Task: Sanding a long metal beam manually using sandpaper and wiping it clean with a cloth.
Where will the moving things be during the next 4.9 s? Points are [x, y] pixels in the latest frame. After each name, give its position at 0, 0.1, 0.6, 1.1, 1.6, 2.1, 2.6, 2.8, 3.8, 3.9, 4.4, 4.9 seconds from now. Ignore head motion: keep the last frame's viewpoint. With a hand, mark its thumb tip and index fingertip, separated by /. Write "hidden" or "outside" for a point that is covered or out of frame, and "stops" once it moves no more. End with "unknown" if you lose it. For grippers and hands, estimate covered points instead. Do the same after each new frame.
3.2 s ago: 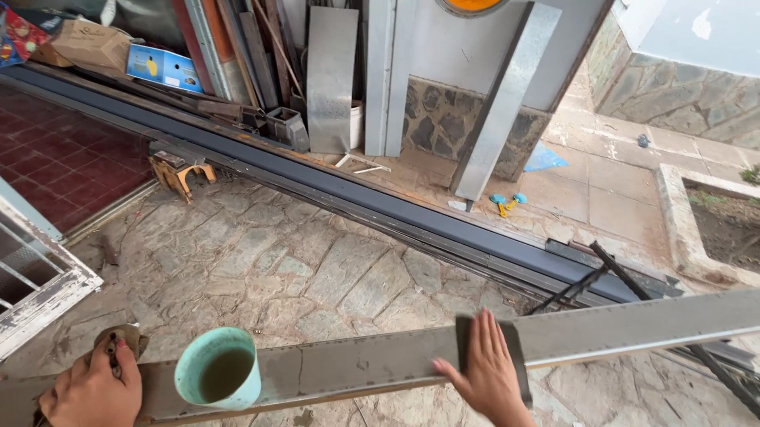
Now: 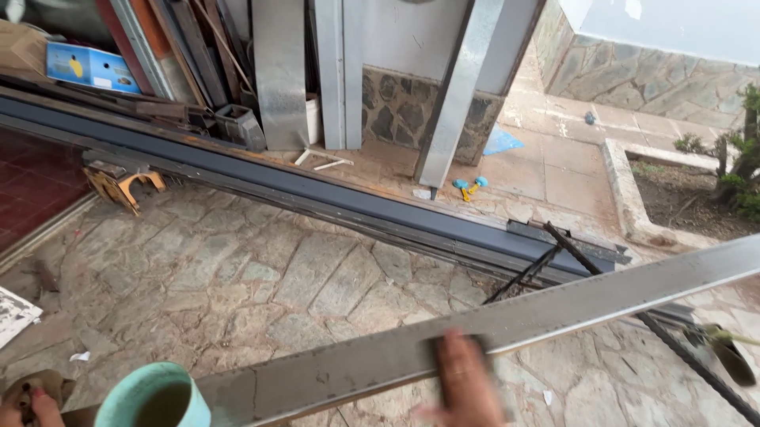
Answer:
dark sandpaper sheet: [461, 365] [509, 335] [436, 346] [335, 386] [377, 368] [379, 389] [311, 390] [353, 399] [314, 412] [366, 390] [382, 354] [351, 375]
dirty brown cloth: [38, 394] [37, 391] [33, 392] [22, 395] [12, 404] [22, 396] [15, 397] [20, 398] [20, 396] [23, 396] [22, 395] [28, 393]
left hand: [32, 371]/[28, 367] [37, 381]/[26, 373] [32, 392]/[20, 397] [27, 396]/[11, 395] [21, 402]/[8, 398] [30, 398]/[16, 400] [27, 401]/[13, 397] [28, 401]/[14, 400] [26, 400]/[11, 398] [25, 400]/[11, 399] [29, 399]/[15, 395] [24, 397]/[10, 393]
right hand: [434, 395]/[452, 325] [454, 354]/[487, 304] [370, 376]/[412, 308] outside/[312, 353] [325, 394]/[361, 328] [315, 425]/[355, 351] outside/[293, 365] outside/[320, 366] outside/[299, 375] outside/[331, 356] [318, 392]/[358, 323] [293, 416]/[337, 342]

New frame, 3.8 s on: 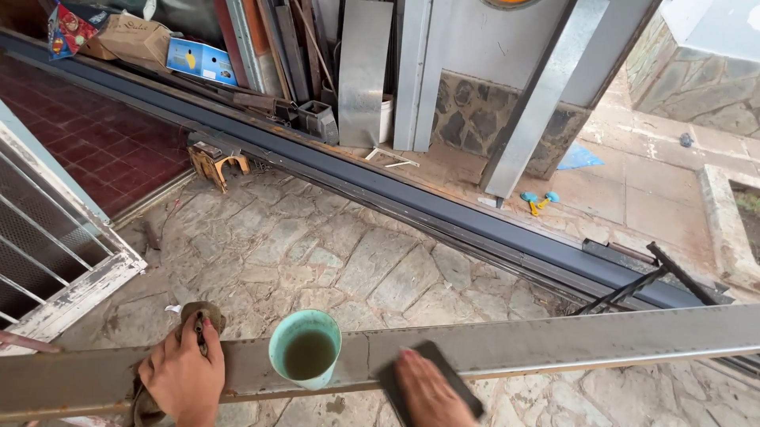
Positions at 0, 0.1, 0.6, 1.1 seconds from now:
dark sandpaper sheet: [427, 382] [480, 371] [495, 340] [473, 353]
right hand: [416, 415]/[412, 347] [434, 401]/[448, 334] [432, 365]/[470, 309] [418, 380]/[460, 321]

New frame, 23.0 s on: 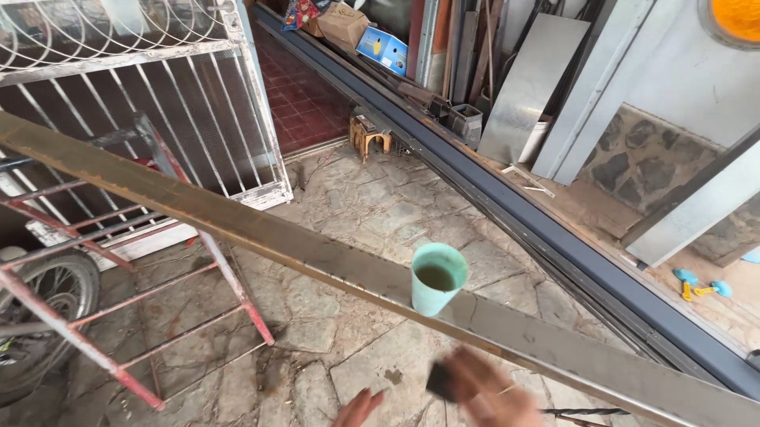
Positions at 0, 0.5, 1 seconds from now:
dark sandpaper sheet: [443, 380] [443, 249] [439, 243]
mint green plastic cup: [437, 278] [437, 278] [435, 261]
right hand: [452, 378]/[454, 345] [448, 246]/[453, 215] [449, 252]/[444, 251]

